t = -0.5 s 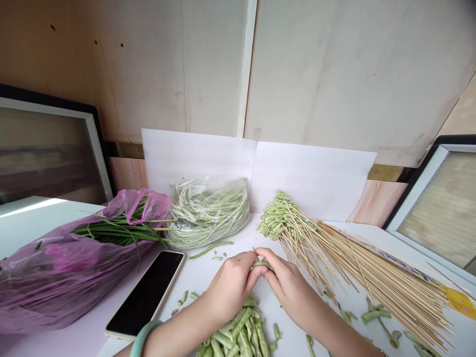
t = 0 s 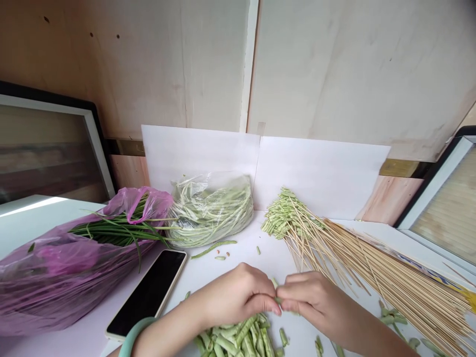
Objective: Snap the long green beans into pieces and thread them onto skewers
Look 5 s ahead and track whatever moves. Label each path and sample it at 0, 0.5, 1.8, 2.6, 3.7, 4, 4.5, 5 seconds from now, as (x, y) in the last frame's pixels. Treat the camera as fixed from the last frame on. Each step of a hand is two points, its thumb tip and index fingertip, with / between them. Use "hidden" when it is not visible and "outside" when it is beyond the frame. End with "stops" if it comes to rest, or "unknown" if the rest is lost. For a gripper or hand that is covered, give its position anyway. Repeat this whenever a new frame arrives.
short curved green bean: (277, 297) (281, 281) (294, 346) (291, 295) (291, 272) (279, 275) (282, 288) hidden
left hand: (290, 309)/(274, 324) (259, 246)/(265, 276) (289, 335)/(271, 339) (287, 279)/(287, 301) (282, 285)/(283, 295) (273, 261)/(281, 288) (285, 273)/(278, 294) (244, 234)/(279, 270)
right hand: (279, 298)/(293, 324) (280, 279)/(272, 284) (292, 312)/(301, 340) (296, 290)/(285, 289) (294, 259)/(287, 286) (285, 273)/(274, 262) (289, 282)/(290, 299) (297, 273)/(276, 270)

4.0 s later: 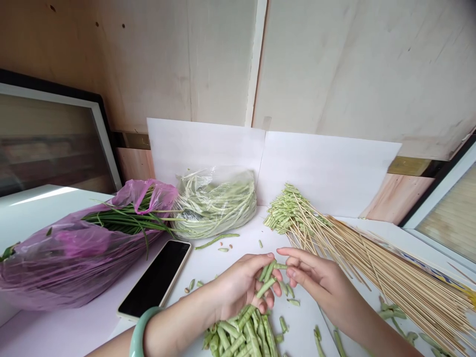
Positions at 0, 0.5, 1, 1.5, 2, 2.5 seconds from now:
short curved green bean: (281, 267) (284, 279) hidden hidden hidden hidden
left hand: (276, 253)/(283, 279) (288, 264)/(279, 285) (247, 226)/(281, 262) (253, 235)/(294, 231) (366, 293)/(363, 266) (383, 260)/(369, 241)
right hand: (288, 265)/(277, 255) (291, 274)/(291, 289) (299, 266)/(278, 262) (263, 292)/(282, 231) (323, 257)/(315, 223) outside/(355, 273)

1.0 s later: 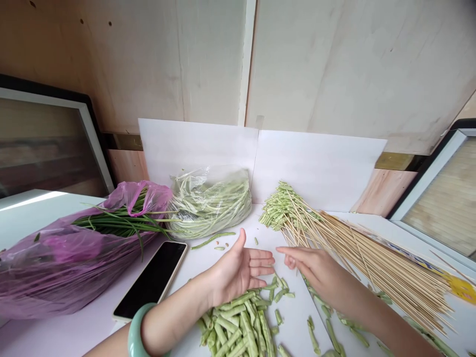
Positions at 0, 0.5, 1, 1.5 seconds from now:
left hand: (242, 225)/(275, 257) (247, 233)/(286, 227) (351, 282)/(350, 257) (366, 250)/(355, 233)
right hand: (292, 260)/(272, 258) (257, 287)/(274, 227) (313, 251)/(306, 218) outside/(342, 263)

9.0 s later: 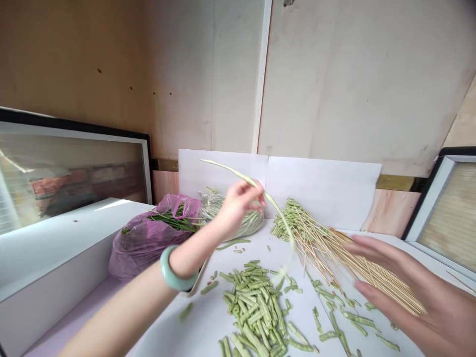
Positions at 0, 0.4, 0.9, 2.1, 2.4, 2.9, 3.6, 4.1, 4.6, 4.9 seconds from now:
long pale green bean: (268, 196) (290, 229) (295, 254) (300, 280) (286, 270) (300, 282) (291, 338) (292, 269) (291, 286) (295, 287)
left hand: (265, 187)/(261, 191) (274, 220)/(272, 221) (282, 245)/(275, 243) (286, 266)/(281, 288) (278, 250)/(275, 263) (293, 273)/(283, 285) (288, 355)/(277, 342) (273, 248)/(274, 269) (294, 277)/(287, 293) (301, 293)/(285, 294)

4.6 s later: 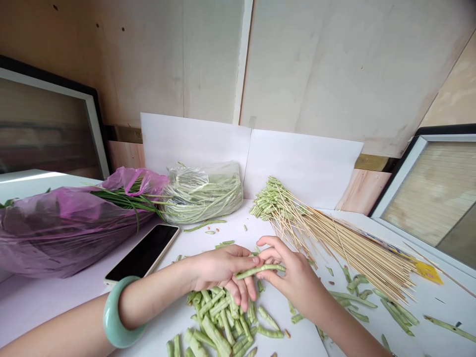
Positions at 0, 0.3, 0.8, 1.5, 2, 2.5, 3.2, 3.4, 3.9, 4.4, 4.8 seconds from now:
long pale green bean: (264, 269) (269, 270) (273, 349) (265, 253) (272, 275) (274, 267) (280, 270) (280, 273) (287, 259) (267, 260) (275, 255)
left hand: (268, 259)/(259, 277) (275, 278)/(256, 279) (259, 356)/outside (250, 242)/(252, 257) (273, 280)/(257, 290) (272, 264)/(255, 270) (275, 262)/(259, 276) (269, 251)/(251, 273) (252, 229)/(251, 250) (261, 238)/(257, 261) (259, 238)/(252, 251)
right hand: (265, 270)/(255, 249) (263, 270)/(259, 254) (251, 352)/(301, 350) (271, 257)/(251, 238) (262, 280)/(257, 259) (265, 265)/(283, 288) (275, 268)/(283, 292) (278, 271)/(291, 297) (280, 255)/(270, 258) (271, 260)/(258, 255) (272, 252)/(262, 247)

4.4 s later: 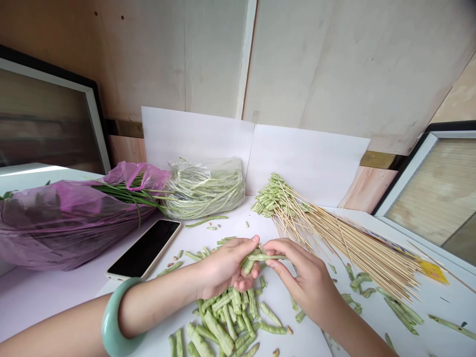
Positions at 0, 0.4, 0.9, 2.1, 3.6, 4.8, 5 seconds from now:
long pale green bean: (271, 257) (280, 252) (276, 251) (277, 260) (270, 257) (289, 263) (292, 263)
left hand: (265, 235)/(261, 257) (263, 234)/(255, 248) (263, 246)/(252, 243) (268, 252)/(257, 251) (276, 265)/(260, 260) (273, 274)/(263, 265) (268, 267)/(259, 258)
right hand: (274, 256)/(262, 251) (276, 249)/(266, 244) (276, 249)/(267, 245) (270, 247)/(265, 248) (263, 257)/(263, 261) (266, 271)/(267, 277) (276, 272)/(283, 281)

